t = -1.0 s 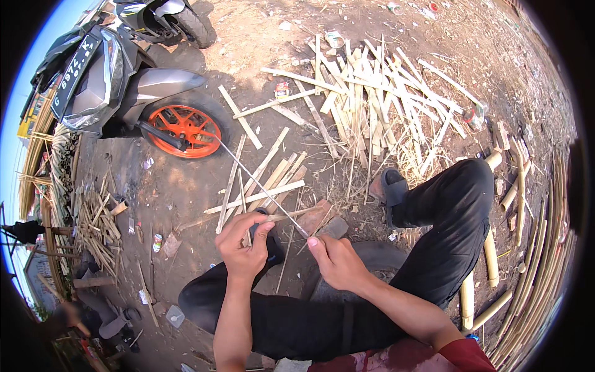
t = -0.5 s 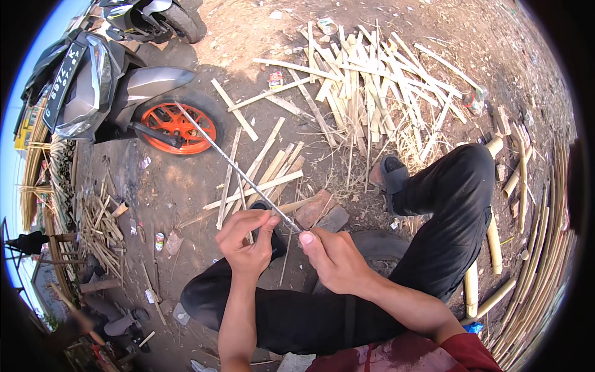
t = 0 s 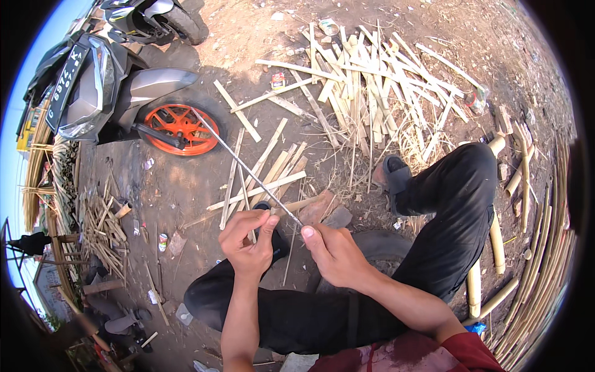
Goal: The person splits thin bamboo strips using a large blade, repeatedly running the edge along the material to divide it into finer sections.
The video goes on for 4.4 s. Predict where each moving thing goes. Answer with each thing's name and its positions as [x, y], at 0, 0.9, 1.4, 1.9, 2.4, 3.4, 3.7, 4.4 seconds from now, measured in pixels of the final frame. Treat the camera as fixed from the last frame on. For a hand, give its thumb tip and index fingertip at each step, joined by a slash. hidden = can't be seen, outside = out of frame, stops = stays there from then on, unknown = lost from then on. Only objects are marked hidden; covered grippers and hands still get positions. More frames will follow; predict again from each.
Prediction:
large metal blade: [250, 172] [281, 185] [250, 152] [236, 176] [286, 203] [244, 171] [301, 192] [281, 181]
thin bamboo strip: [289, 207] [286, 203] [290, 209] [294, 209] [286, 209] [292, 204] [282, 204] [273, 205]
left hand: [277, 217]/[269, 215] [263, 211]/[256, 209] [265, 216]/[259, 210] [268, 217]/[264, 213] [257, 210]/[254, 206] [260, 207]/[256, 203] [256, 204]/[252, 201] [252, 206]/[248, 202]
right hand: [306, 231]/[318, 248] [321, 224]/[329, 241] [314, 214]/[315, 227] [304, 229]/[315, 248] [332, 240]/[341, 252] [304, 223]/[315, 241] [329, 225]/[338, 241] [317, 215]/[326, 234]

